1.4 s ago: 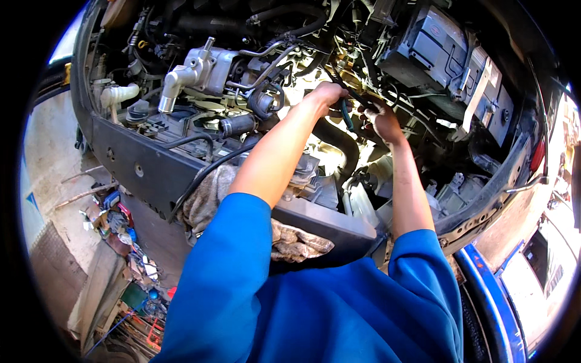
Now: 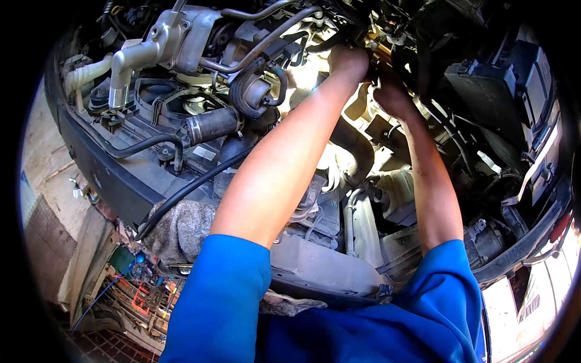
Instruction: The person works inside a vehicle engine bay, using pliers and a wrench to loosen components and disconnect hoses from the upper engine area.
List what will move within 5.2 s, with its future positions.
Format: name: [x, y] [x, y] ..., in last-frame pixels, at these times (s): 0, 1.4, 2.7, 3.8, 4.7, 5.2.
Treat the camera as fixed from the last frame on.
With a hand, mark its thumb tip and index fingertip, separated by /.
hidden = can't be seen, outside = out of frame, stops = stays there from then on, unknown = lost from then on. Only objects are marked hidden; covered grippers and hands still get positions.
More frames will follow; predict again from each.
left hand: [360, 55]/[359, 55] [377, 46]/[371, 57] [377, 43]/[380, 54] [380, 42]/[386, 50] [379, 57]/[386, 56] [381, 48]/[380, 49]
right hand: [378, 91]/[369, 69] [376, 65]/[368, 62] [375, 86]/[380, 80] [374, 80]/[379, 60] [368, 84]/[382, 63] [379, 78]/[382, 68]

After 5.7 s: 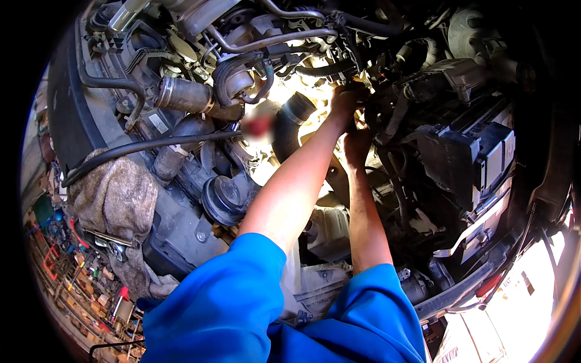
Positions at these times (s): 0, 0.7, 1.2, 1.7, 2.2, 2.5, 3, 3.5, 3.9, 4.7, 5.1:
left hand: [359, 90]/[364, 86] [362, 90]/[366, 88] [362, 93]/[364, 89] [359, 89]/[360, 92] [359, 91]/[358, 98] [358, 95]/[356, 102] [353, 94]/[356, 104] [348, 96]/[351, 102] [359, 95]/[355, 107] [358, 98]/[353, 102] [355, 95]/[354, 95]
right hand: [343, 117]/[354, 107] [343, 121]/[353, 117] [341, 121]/[360, 111] [343, 119]/[346, 116] [343, 121]/[351, 114] [339, 121]/[351, 117] [328, 137]/[355, 126] [326, 141]/[347, 130] [339, 136]/[364, 125] [332, 130]/[360, 116] [331, 121]/[363, 113]

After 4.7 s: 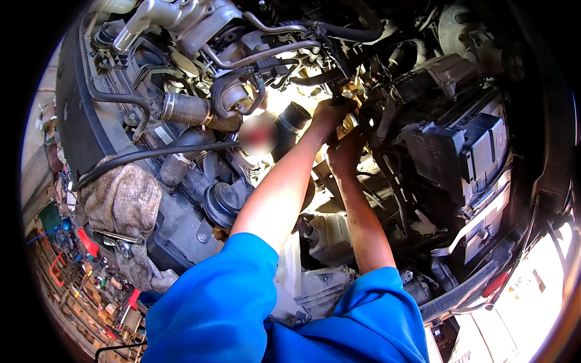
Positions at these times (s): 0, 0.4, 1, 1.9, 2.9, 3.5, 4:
left hand: [354, 105]/[350, 109] [351, 102]/[351, 102] [354, 101]/[354, 103] [354, 102]/[356, 96] stops
right hand: [331, 138]/[357, 122] [330, 129]/[360, 120] [334, 125]/[352, 113] [330, 128]/[346, 113] [330, 130]/[345, 117] stops

